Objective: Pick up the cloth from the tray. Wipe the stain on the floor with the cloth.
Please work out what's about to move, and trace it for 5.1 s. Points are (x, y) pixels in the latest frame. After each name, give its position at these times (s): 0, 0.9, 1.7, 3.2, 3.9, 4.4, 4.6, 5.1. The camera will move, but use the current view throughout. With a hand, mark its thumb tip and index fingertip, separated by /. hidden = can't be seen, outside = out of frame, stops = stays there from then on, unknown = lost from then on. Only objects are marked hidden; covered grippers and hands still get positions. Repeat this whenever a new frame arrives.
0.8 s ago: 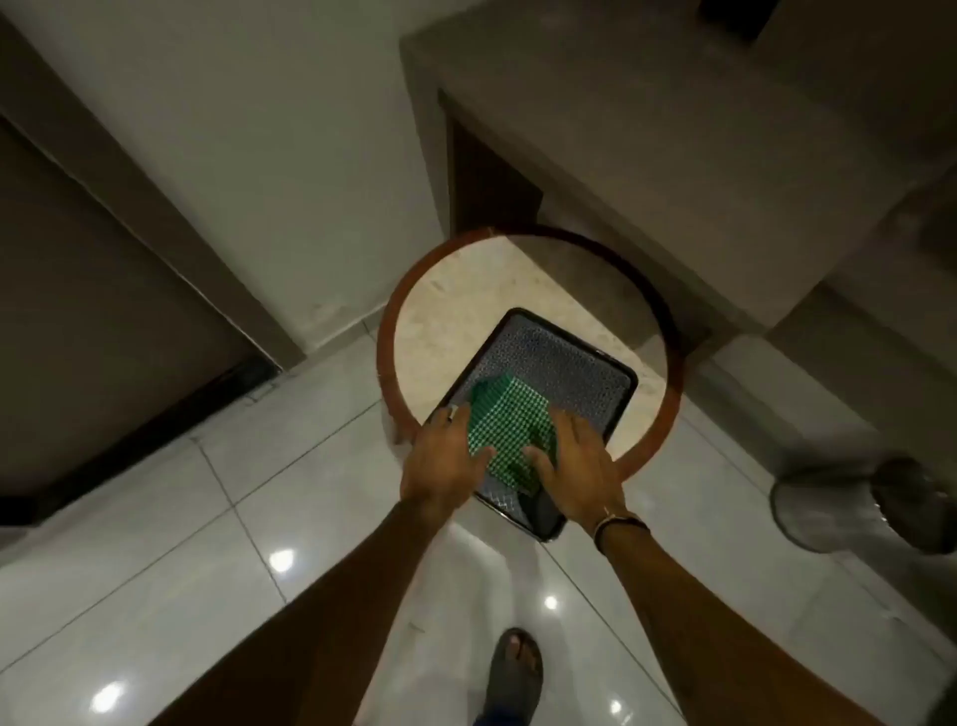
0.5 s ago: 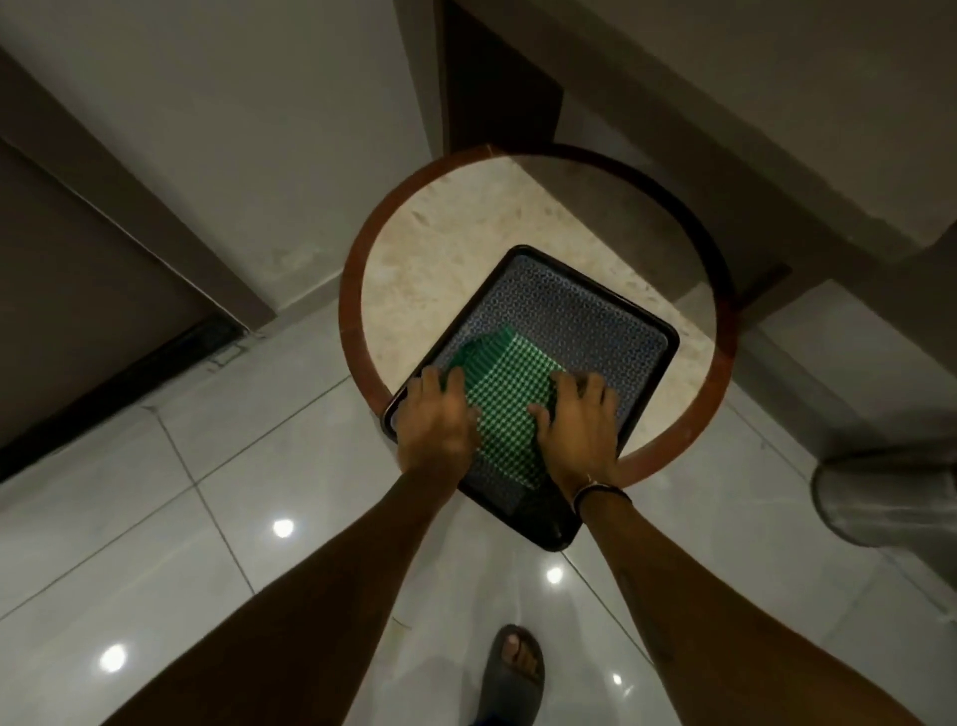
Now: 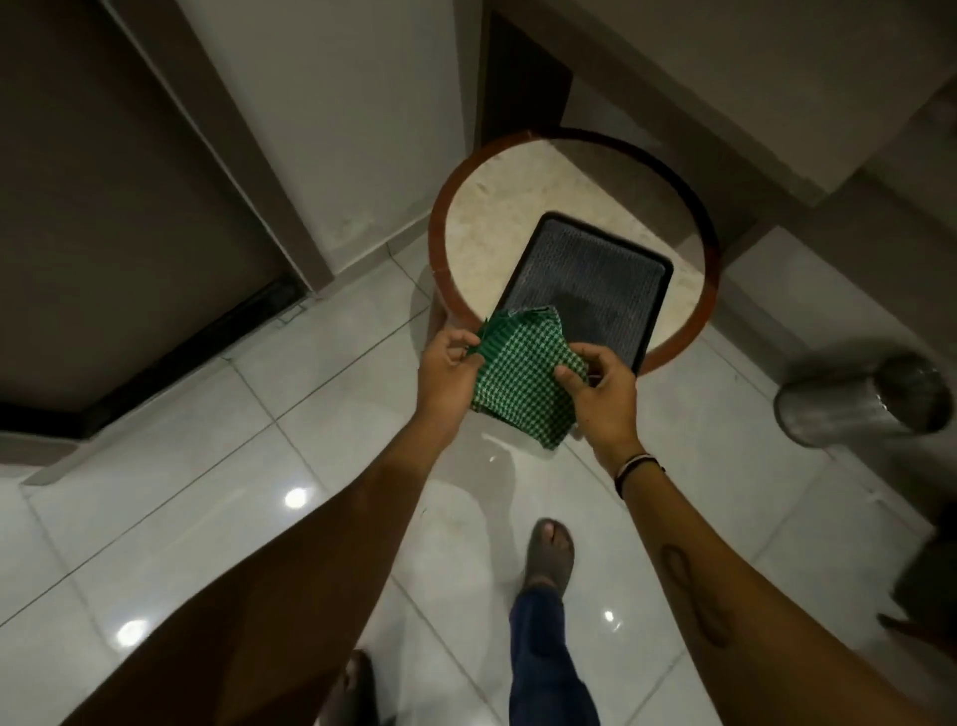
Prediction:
green checkered cloth: (526, 376) outside (425, 609) (464, 543) (462, 579) (457, 541) (434, 487) (435, 461)
left hand: (478, 364)/(479, 346) outside (385, 595)/(381, 565) (379, 556)/(372, 526) stops
right hand: (559, 374)/(566, 358) outside/(447, 702) (407, 609)/(426, 578) (446, 541)/(470, 519) (445, 580)/(463, 547) (442, 545)/(458, 513) (414, 490)/(434, 462) (414, 461)/(433, 436)

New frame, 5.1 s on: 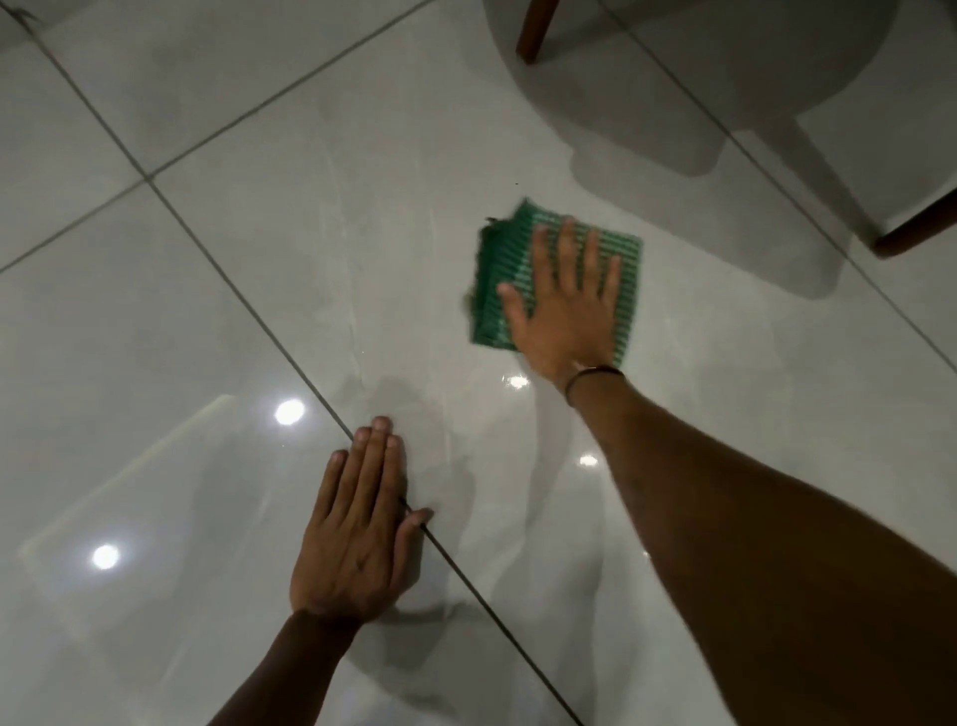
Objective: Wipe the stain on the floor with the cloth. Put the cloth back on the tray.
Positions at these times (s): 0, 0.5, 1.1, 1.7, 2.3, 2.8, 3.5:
green checkered cloth: (556, 284) (630, 379) (603, 429) (498, 473) (489, 549) (529, 675) hidden
left hand: (412, 506)/(386, 438) (414, 506)/(385, 436) (396, 500)/(366, 434) (353, 539)/(324, 475) (365, 553)/(351, 480) (501, 676)/(471, 631) unknown
right hand: (503, 281)/(548, 224) (566, 377)/(626, 322) (535, 432)/(587, 370) (430, 501)/(466, 416) (421, 602)/(452, 501) (571, 649)/(580, 633) unknown

